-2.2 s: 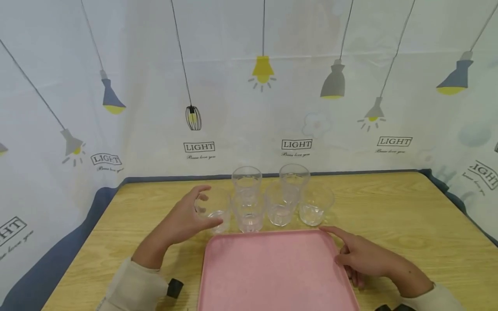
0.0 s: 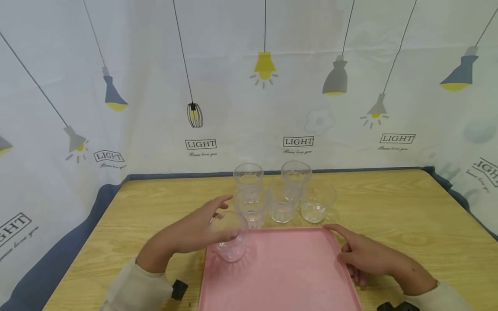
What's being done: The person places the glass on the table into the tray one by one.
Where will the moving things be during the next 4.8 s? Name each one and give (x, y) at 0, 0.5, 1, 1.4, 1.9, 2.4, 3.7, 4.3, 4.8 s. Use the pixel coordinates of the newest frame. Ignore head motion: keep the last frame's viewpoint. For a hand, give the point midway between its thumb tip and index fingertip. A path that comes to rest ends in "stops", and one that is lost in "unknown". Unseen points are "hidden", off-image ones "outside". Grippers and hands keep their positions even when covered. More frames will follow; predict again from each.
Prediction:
clear glass: (251, 210) (251, 210) (251, 210) (252, 210) (250, 203) (255, 200) (260, 247) (236, 262) (227, 271)
left hand: (237, 210) (248, 198) (252, 198) (252, 198) (251, 194) (258, 192) (259, 241) (239, 256) (229, 262)

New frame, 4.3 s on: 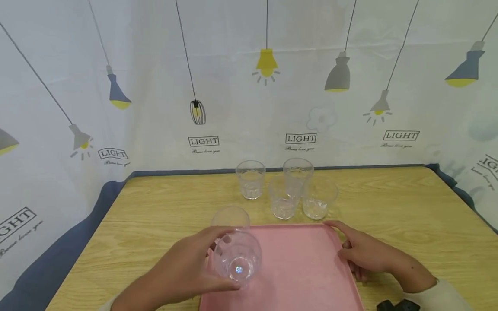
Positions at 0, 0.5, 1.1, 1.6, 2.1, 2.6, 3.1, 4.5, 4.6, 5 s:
clear glass: (238, 257) (230, 267) (229, 270) stops
left hand: (241, 252) (231, 257) (228, 261) (226, 262) (223, 231) (234, 184) (249, 168) (255, 170) (254, 171) (257, 176)

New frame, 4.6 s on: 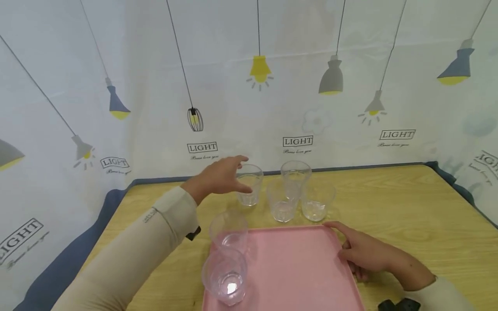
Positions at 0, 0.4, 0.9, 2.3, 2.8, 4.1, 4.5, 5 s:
clear glass: (249, 185) (252, 187) (257, 199) (273, 231) (271, 235) stops
left hand: (251, 174) (254, 179) (259, 192) (274, 222) (272, 226) (219, 231) (223, 234) (219, 235)
right hand: (326, 234) (326, 234) (326, 234) (325, 233) (326, 234) (324, 234) (323, 232) (325, 189)

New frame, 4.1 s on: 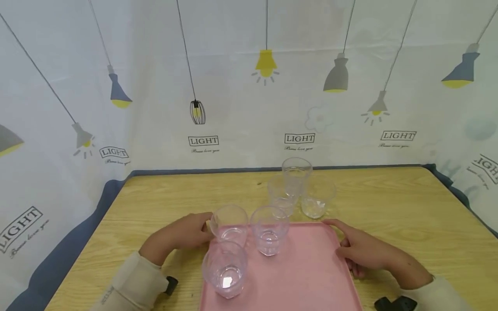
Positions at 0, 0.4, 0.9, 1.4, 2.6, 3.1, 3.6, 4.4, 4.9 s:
clear glass: (317, 199) (317, 199) (317, 199) (317, 199) (318, 203) (319, 201) (322, 203) (318, 217) (314, 233)
right hand: (324, 231) (323, 230) (326, 188) (319, 184) (317, 192) (314, 191) (315, 194) (309, 205) (304, 224)

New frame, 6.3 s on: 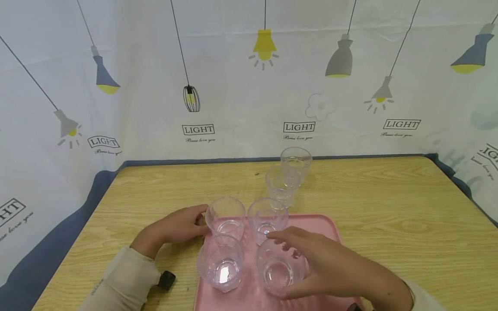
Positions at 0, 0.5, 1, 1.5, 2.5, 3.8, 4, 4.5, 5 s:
right hand: (272, 258) (269, 260) (267, 260) (267, 261) (271, 255) (287, 222) (287, 208) (292, 185) (288, 180)

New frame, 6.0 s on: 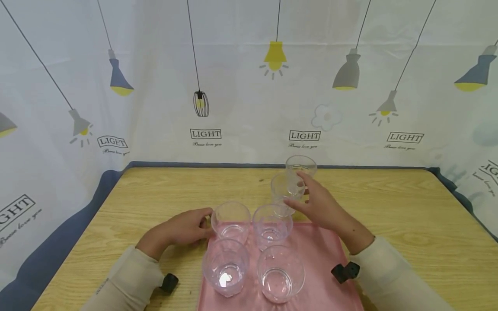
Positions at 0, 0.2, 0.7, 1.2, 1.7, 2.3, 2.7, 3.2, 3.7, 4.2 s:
clear glass: (287, 195) (287, 195) (290, 197) (293, 200) (298, 199) (309, 204) (312, 220) (313, 223) (314, 227) (314, 227)
right hand: (288, 184) (289, 185) (293, 188) (296, 191) (301, 190) (312, 196) (316, 209) (315, 214) stops

